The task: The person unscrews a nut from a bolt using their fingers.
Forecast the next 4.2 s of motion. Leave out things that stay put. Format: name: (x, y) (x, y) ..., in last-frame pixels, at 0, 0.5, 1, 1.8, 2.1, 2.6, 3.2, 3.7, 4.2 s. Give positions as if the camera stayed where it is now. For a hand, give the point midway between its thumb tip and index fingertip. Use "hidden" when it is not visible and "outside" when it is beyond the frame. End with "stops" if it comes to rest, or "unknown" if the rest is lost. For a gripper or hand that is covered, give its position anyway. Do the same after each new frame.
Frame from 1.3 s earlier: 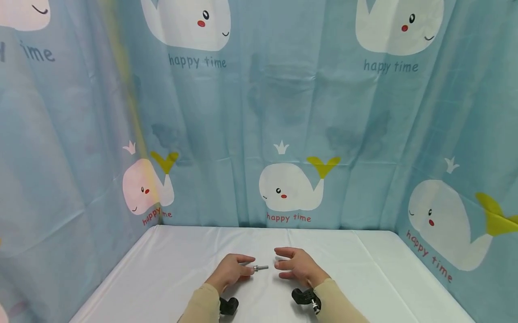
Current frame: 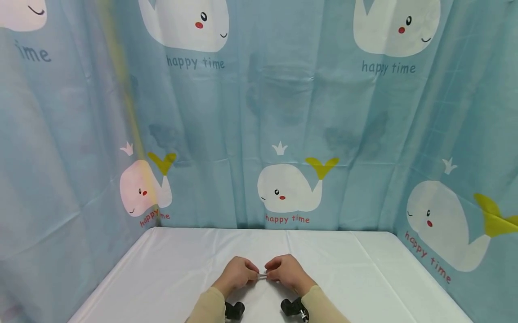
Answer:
silver metal bolt: (262, 275) (268, 275) (269, 274) (269, 266) stops
left hand: (252, 279) (258, 277) (260, 277) (260, 269) (263, 268) stops
right hand: (261, 276) (267, 275) (270, 271) (268, 266) (264, 266) stops

